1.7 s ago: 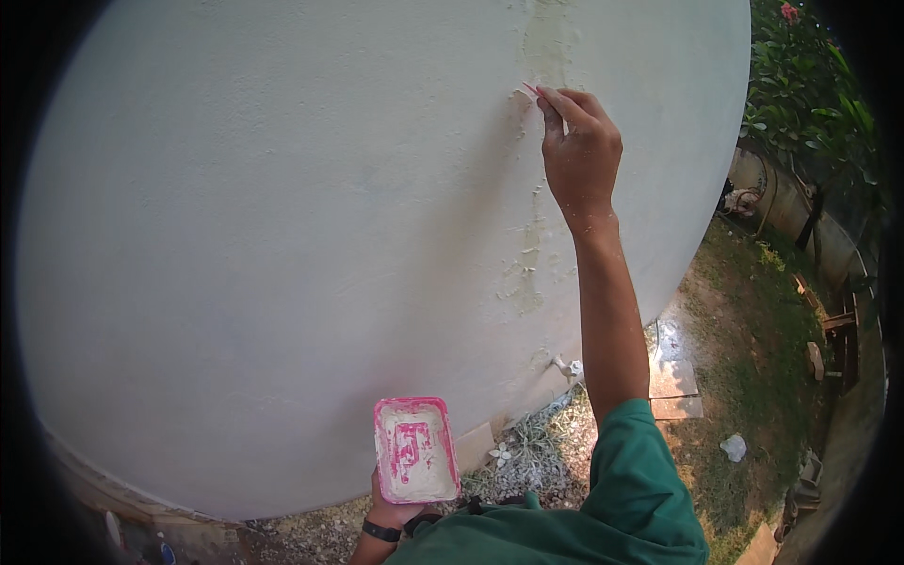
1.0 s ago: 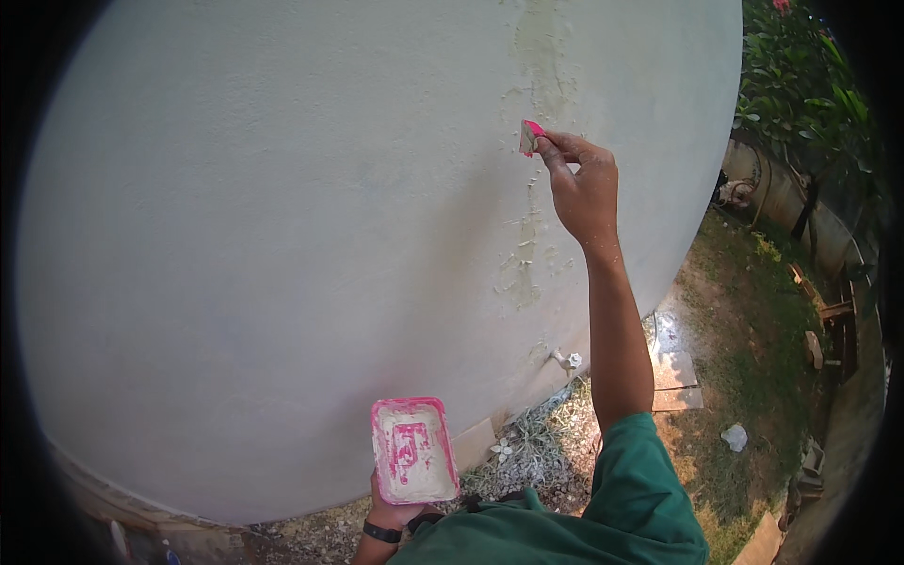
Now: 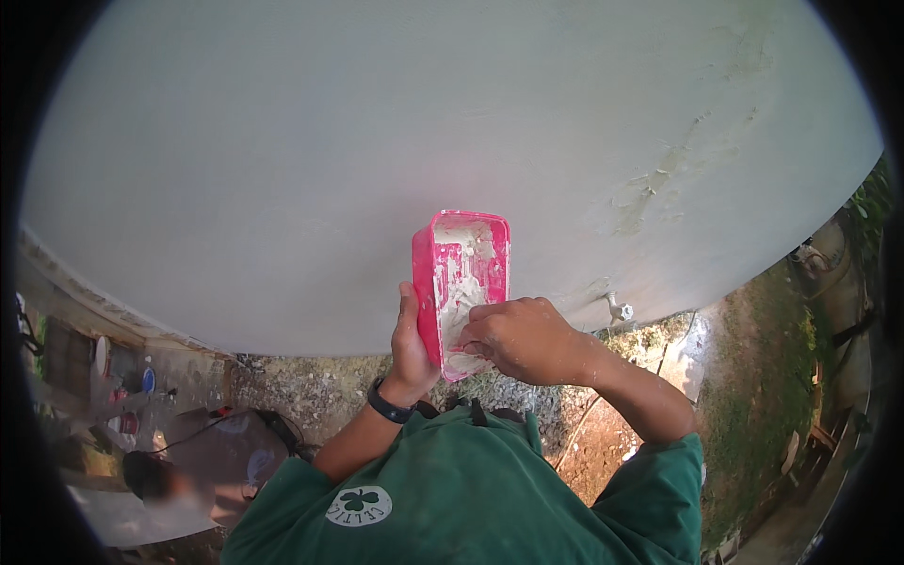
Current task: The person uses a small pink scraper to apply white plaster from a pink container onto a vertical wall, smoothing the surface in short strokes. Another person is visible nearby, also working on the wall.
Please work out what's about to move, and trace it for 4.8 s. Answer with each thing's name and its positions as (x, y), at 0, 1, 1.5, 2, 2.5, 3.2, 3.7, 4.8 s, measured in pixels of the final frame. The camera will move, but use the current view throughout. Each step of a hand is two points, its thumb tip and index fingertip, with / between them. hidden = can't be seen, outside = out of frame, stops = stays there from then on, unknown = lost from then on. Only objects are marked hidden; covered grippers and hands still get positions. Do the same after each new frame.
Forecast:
pink plastic plaster container: (462, 290) (468, 295) (473, 311) (463, 310) (457, 309) (459, 311) (459, 312) hidden
small pink scraper: (462, 349) (473, 343) (509, 307) (684, 103) (720, 46) (712, 28) outside (709, 27)
left hand: (396, 283)/(455, 267) (425, 282)/(466, 286) (431, 295)/(472, 298) (420, 291)/(465, 300) stops
right hand: (482, 348)/(474, 348) (482, 339)/(478, 340) (515, 298)/(507, 308) (696, 106)/(688, 99) (733, 52)/(726, 48) (721, 32)/(716, 29) (706, 4)/outside (717, 29)/(708, 24)

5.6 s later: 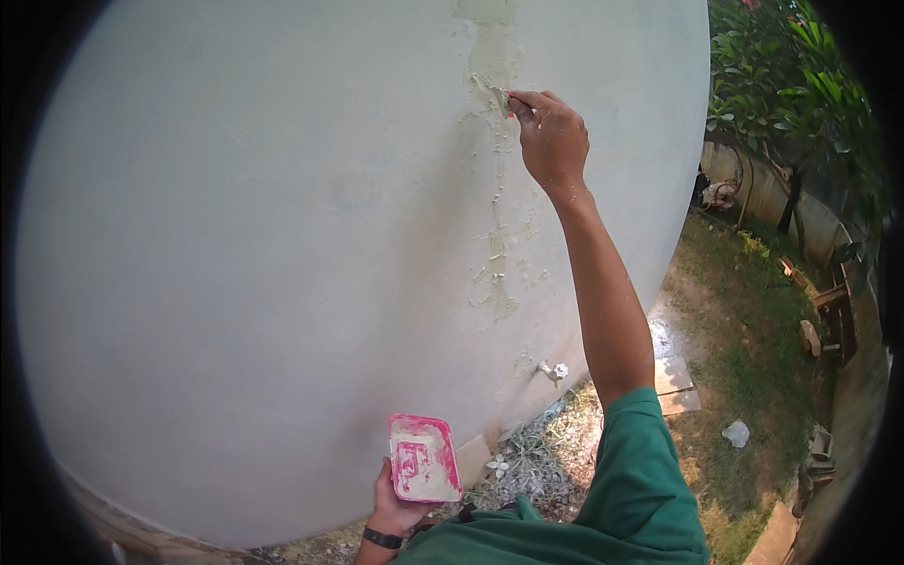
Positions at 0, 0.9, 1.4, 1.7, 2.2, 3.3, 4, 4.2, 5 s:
pink plastic plaster container: hidden (421, 462) (421, 460) (424, 460) (423, 459) (423, 451) (408, 446) (396, 452) (434, 475)
small pink scraper: (510, 103) (509, 120) (487, 158) (459, 165) (479, 167) (451, 361) (469, 446) (482, 442) (458, 470)
right hand: (515, 103)/(508, 100) (520, 126)/(518, 119) (498, 163)/(495, 156) (475, 175)/(465, 165) (484, 169)/(482, 168) (464, 356)/(451, 346) (494, 444)/(469, 439) (493, 441)/(481, 431) (480, 468)/(459, 466)

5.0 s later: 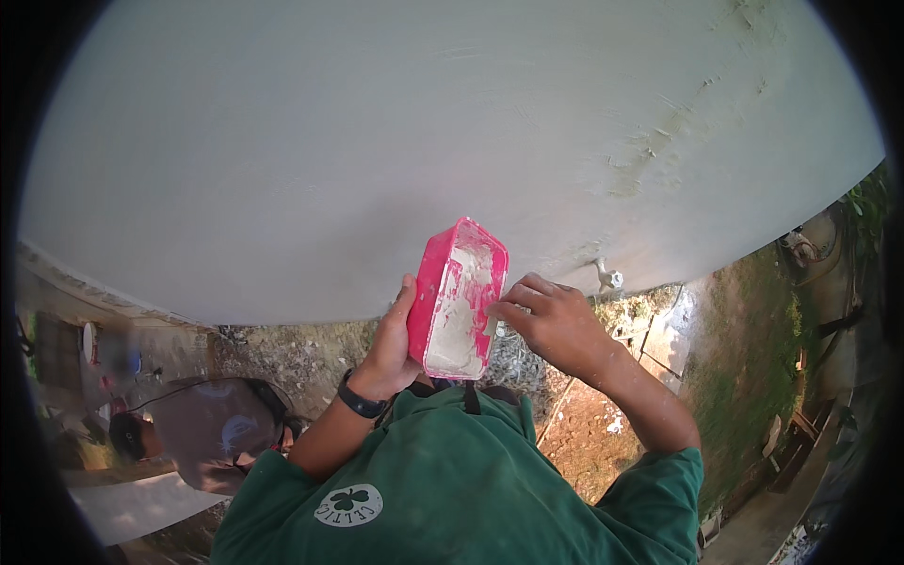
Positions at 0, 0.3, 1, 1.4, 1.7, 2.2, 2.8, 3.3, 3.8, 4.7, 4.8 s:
pink plastic plaster container: (458, 301) (432, 340) (414, 398) (475, 413) (509, 401) (500, 411) (494, 421) (494, 427) (503, 420) (515, 420) (512, 424)
small pink scraper: (493, 309) (474, 343) hidden hidden hidden hidden hidden hidden hidden hidden hidden
left hand: (406, 273)/(456, 275) (379, 320)/(428, 316) (362, 390)/(403, 378) (438, 414)/(462, 402) (473, 401)/(495, 393) (464, 411)/(488, 403) (460, 423)/(481, 414) (461, 434)/(482, 422) (470, 421)/(488, 414) (494, 431)/(504, 412) (481, 431)/(502, 412)
right hand: (520, 320)/(498, 305) (482, 338)/(475, 317) (634, 318)/(627, 334) (605, 281)/(621, 274) (611, 292)/(625, 280) (604, 302)/(598, 302) (588, 297)/(581, 296) (586, 297)/(582, 295) (578, 295)/(575, 294) (603, 271)/(613, 272) (600, 273)/(614, 272)

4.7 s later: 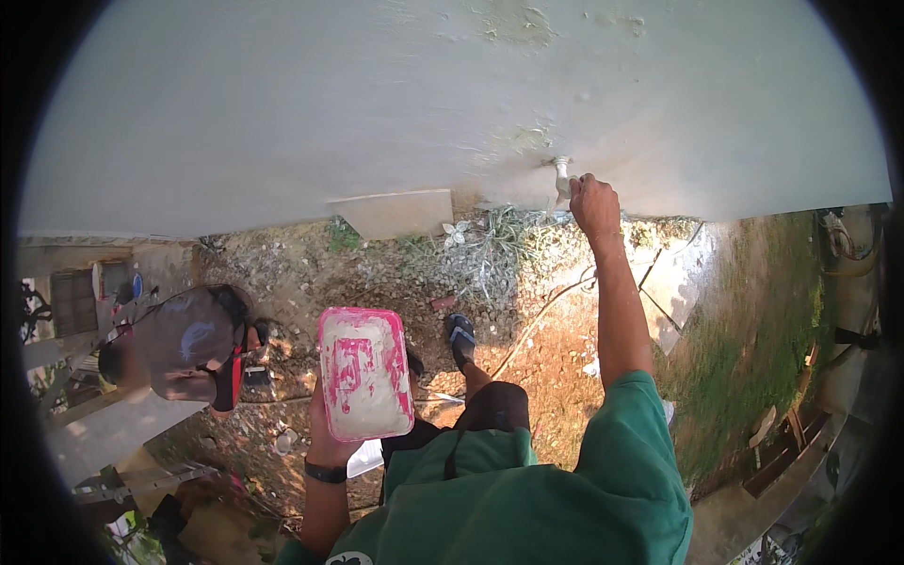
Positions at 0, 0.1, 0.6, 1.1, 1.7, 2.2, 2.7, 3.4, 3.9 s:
pink plastic plaster container: (366, 373) (364, 375) (354, 378) (384, 369) (397, 348) (375, 353) (371, 364) (363, 379) (366, 375)
small pink scraper: hidden hidden hidden (407, 355) (418, 351) (568, 185) (568, 226) (571, 218) (574, 215)
white tap knob: (581, 188) (580, 189) (567, 209) (567, 209) (567, 209) (582, 180) (592, 188) stops
left hand: (327, 383)/(362, 358) (317, 379)/(360, 357) (296, 388)/(339, 358) (333, 384)/(372, 348) (348, 363)/(381, 332) (328, 367)/(361, 340) (324, 380)/(353, 355) (314, 391)/(346, 367) (315, 385)/(349, 361)
right hand: (564, 184)/(581, 188) (562, 186)/(583, 188) (604, 351)/(609, 328) (416, 362)/(427, 347) (423, 347)/(433, 335) (563, 183)/(568, 185) (564, 221)/(565, 219) (567, 219)/(566, 213) (573, 208)/(568, 209)

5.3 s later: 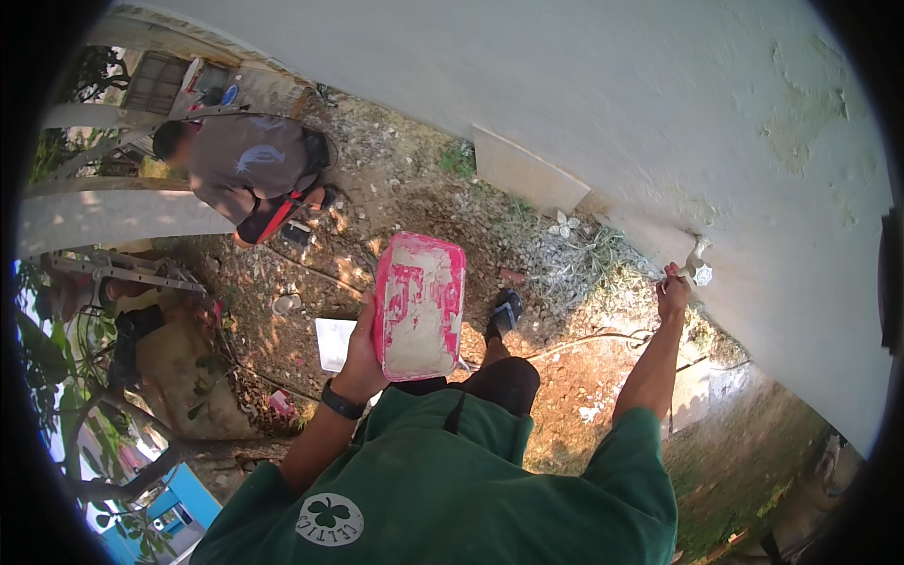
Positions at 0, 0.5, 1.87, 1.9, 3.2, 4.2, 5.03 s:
pink plastic plaster container: (420, 307) (420, 301) (310, 316) (310, 315) (304, 312) (285, 311) (299, 307)
small pink scraper: (668, 274) hidden (336, 314) (335, 316) hidden (300, 332) (289, 317)
left hand: (366, 291)/(416, 283) (368, 291)/(413, 281) (271, 322)/(313, 302) (272, 323)/(314, 304) (286, 330)/(307, 302) (257, 315)/(286, 294) (268, 312)/(300, 290)
right hand: (670, 270)/(674, 263) (697, 267)/(710, 282) (353, 324)/(340, 314) (352, 327)/(339, 316) (317, 351)/(321, 350) (317, 336)/(293, 334) (293, 322)/(294, 313)

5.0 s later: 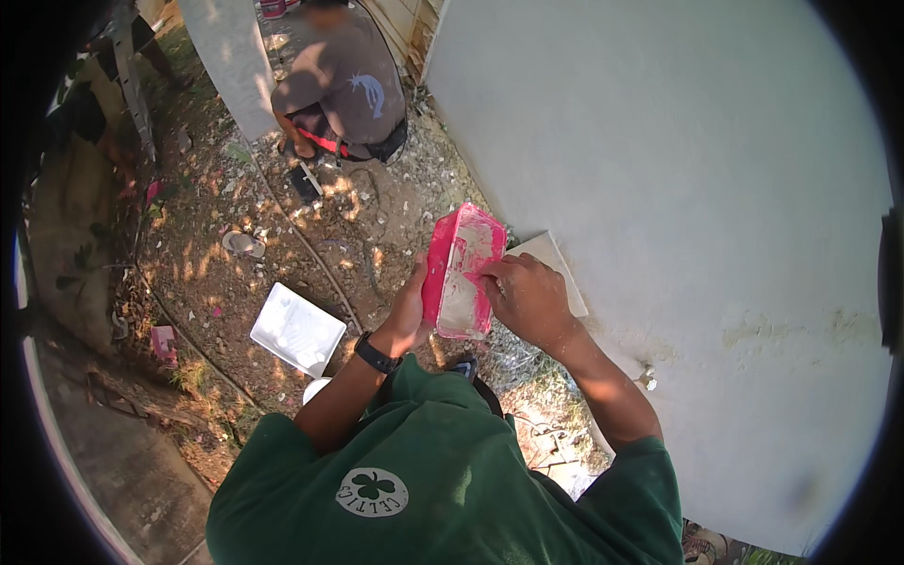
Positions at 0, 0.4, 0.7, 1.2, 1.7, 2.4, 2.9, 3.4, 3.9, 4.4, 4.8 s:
pink plastic plaster container: (463, 271) (472, 279) (475, 290) (471, 287) (465, 287) (499, 267) (499, 267) (504, 266) (542, 277) (572, 271) (597, 264)
small pink scraper: (477, 277) (474, 327) (470, 337) (482, 312) (507, 298) (539, 280) (561, 280) (552, 291) (578, 311) (769, 347) (836, 327)
left hand: (416, 251)/(458, 254) (426, 257)/(458, 265) (440, 271)/(461, 275) (423, 267)/(462, 274) (429, 268)/(462, 272) (461, 236)/(488, 240) (462, 237)/(491, 239) (462, 238)/(498, 242) (506, 242)/(538, 254) (557, 235)/(573, 251) (586, 232)/(597, 245)
right hand: (490, 285)/(488, 278) (481, 324)/(484, 321) (476, 335)/(467, 332) (504, 324)/(494, 310) (494, 320)/(501, 313) (552, 295)/(550, 286) (573, 291)/(559, 282) (562, 300)/(560, 287) (587, 317)/(578, 312) (772, 351)/(771, 345) (831, 337)/(836, 334)

